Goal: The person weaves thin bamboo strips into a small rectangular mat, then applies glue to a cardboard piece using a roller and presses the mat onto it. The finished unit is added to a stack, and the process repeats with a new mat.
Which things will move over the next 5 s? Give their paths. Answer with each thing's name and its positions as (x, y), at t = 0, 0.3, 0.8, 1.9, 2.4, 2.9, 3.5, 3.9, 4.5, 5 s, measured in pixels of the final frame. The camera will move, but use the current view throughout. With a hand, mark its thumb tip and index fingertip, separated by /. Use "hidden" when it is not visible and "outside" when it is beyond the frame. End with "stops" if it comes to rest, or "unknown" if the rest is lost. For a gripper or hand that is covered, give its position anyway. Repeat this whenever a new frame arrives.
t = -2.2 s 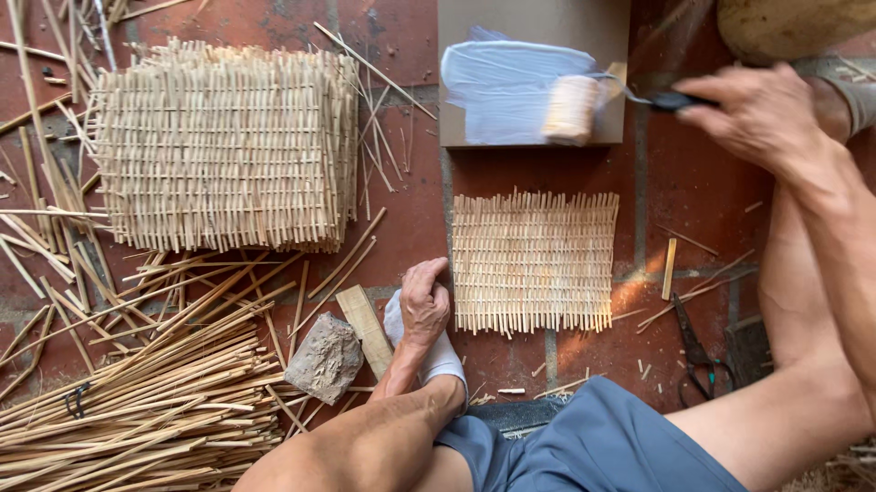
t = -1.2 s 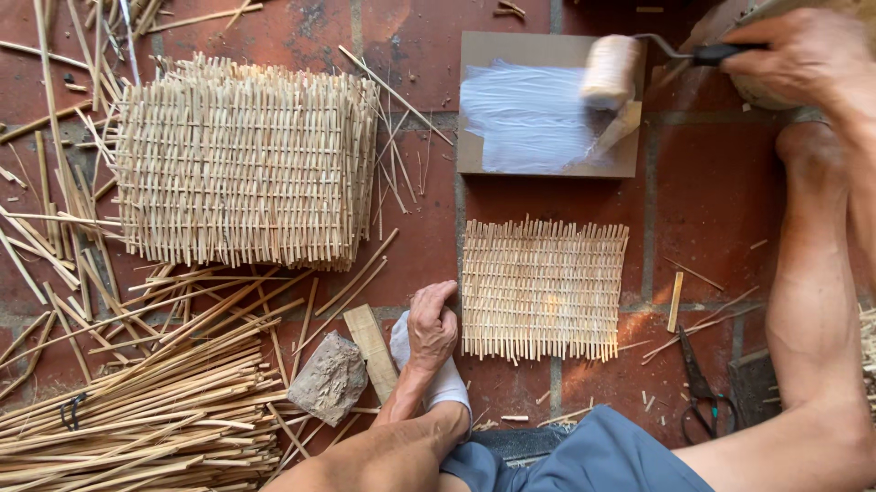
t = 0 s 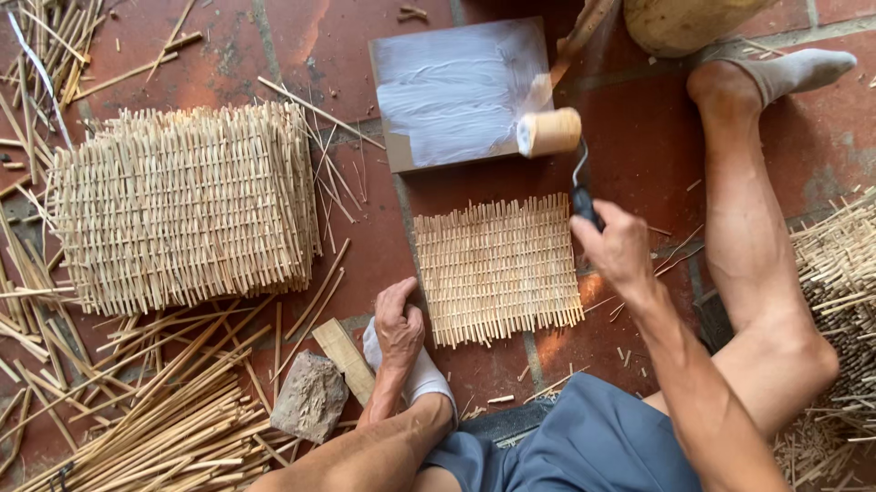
small glue roller with black handle: (552, 133) (525, 20) (494, 68) (404, 84) (415, 152) (522, 130) (421, 142) (601, 106) (439, 97) (506, 72)
right hand: (579, 213)/(584, 223) (553, 95)/(557, 112) (519, 139)/(521, 159) (428, 162)/(425, 168) (465, 225)/(468, 219) (618, 121)/(618, 94) (510, 125)/(505, 102) (694, 99)/(701, 83) (517, 73)/(520, 62) (600, 48)/(604, 27)

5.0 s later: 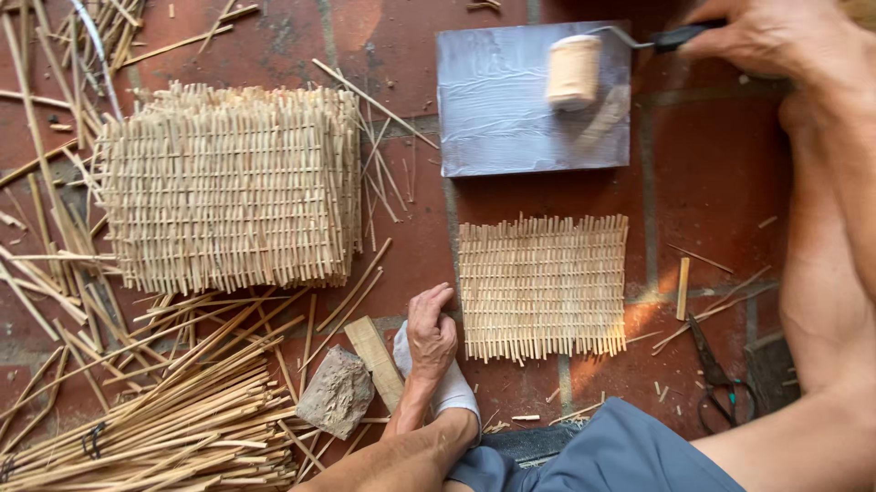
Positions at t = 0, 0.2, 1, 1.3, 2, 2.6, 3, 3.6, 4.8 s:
small glue roller with black handle: (574, 71) (434, 66) (521, 29) (480, 33) (615, 25) outside outside hidden hidden
left hand: (438, 316)/(447, 290) (438, 315)/(447, 290) (442, 316)/(451, 291) (438, 318)/(448, 291) (426, 303)/(436, 277) (422, 284)/(431, 260) (425, 284)/(437, 261) (430, 285)/(441, 255) (422, 50)/(428, 100)
right hand: (687, 57)/(694, 33) (544, 44)/(544, 26) (626, 35)/(631, 15) (591, 43)/(598, 24) (665, 95)/(680, 76) (860, 185)/(850, 176) (790, 208)/(789, 191) (610, 259)/(618, 236) unknown

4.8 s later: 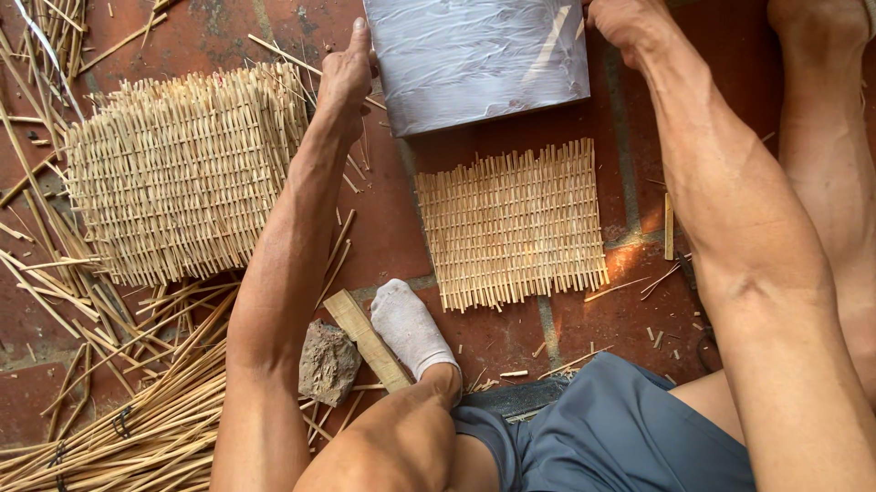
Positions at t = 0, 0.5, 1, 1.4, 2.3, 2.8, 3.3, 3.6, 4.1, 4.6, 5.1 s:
rectangular cardboard sheet: (476, 52) (492, 54) (531, 132) (502, 228) (518, 211) (522, 208) (516, 207) (513, 206) (523, 207) (494, 255) hidden
small woven bamboo mat: (511, 225) (511, 225) (511, 225) (511, 225) (511, 225) (511, 225) (511, 225) (511, 225) (511, 225) (484, 214) (518, 308)
left hand: (359, 6)/(382, 60) outside/(377, 26) (324, 117)/(350, 123) (401, 250)/(395, 234) (430, 239)/(432, 223) (429, 228)/(430, 208) (442, 235)/(433, 215) (466, 258)/(456, 228) (472, 260)/(462, 228) (415, 241)/(440, 227) (375, 269)/(388, 232)

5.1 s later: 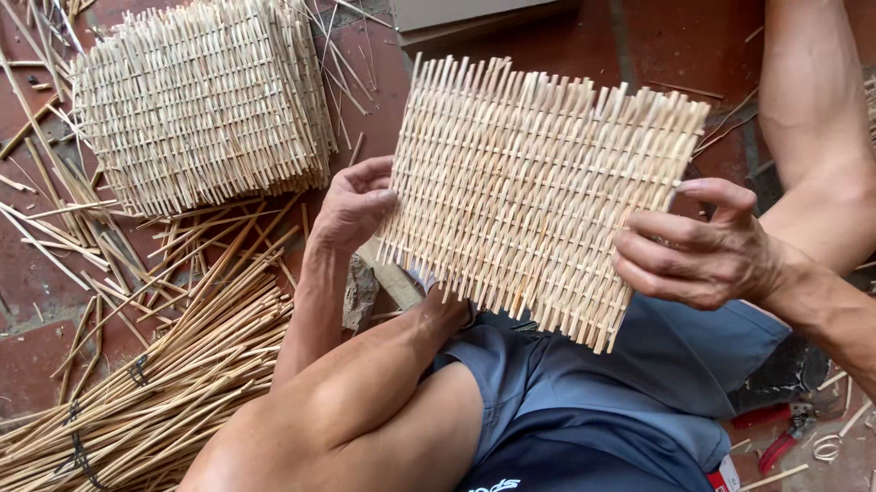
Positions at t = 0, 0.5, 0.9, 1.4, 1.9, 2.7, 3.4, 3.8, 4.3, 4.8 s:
small woven bamboo mat: (537, 198) (528, 182) (553, 184) (580, 128) (621, 83) (507, 150) (525, 146) (519, 147) (564, 110) (611, 102)
left hand: (388, 191)/(398, 159) (409, 225)/(407, 195) (440, 222)/(437, 193) (444, 146)/(438, 94) (473, 87)/(482, 13) (413, 186)/(399, 145) (433, 173)/(423, 124) (423, 179)/(410, 135) (417, 149)/(405, 103) (434, 128)/(428, 75)
right hand: (625, 261)/(620, 260) (666, 192)/(650, 168) (647, 201)/(651, 190) (697, 140)/(700, 116) (721, 118)/(767, 69) (586, 151)/(596, 130) (601, 154)/(606, 136) (599, 150)/(604, 136) (661, 150)/(696, 129) (709, 164)/(760, 133)

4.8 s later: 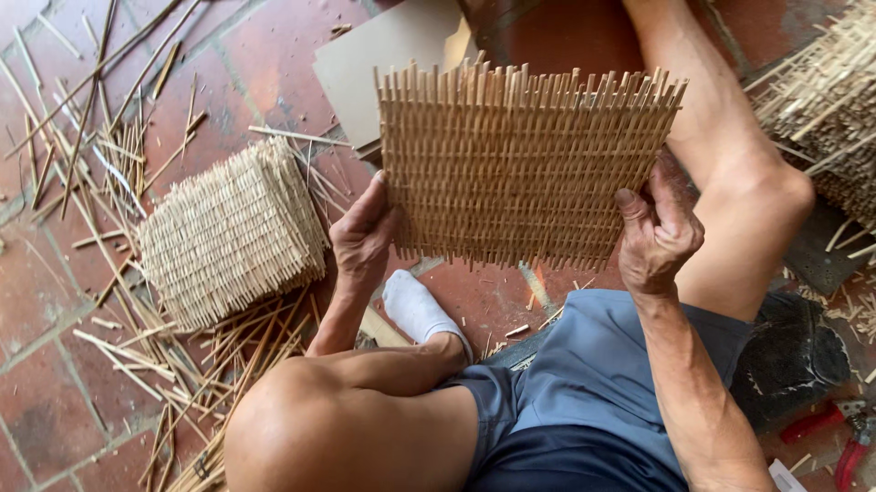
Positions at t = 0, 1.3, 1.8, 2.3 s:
small woven bamboo mat: (517, 164) outside outside outside
left hand: (395, 214)/(381, 177) outside outside outside

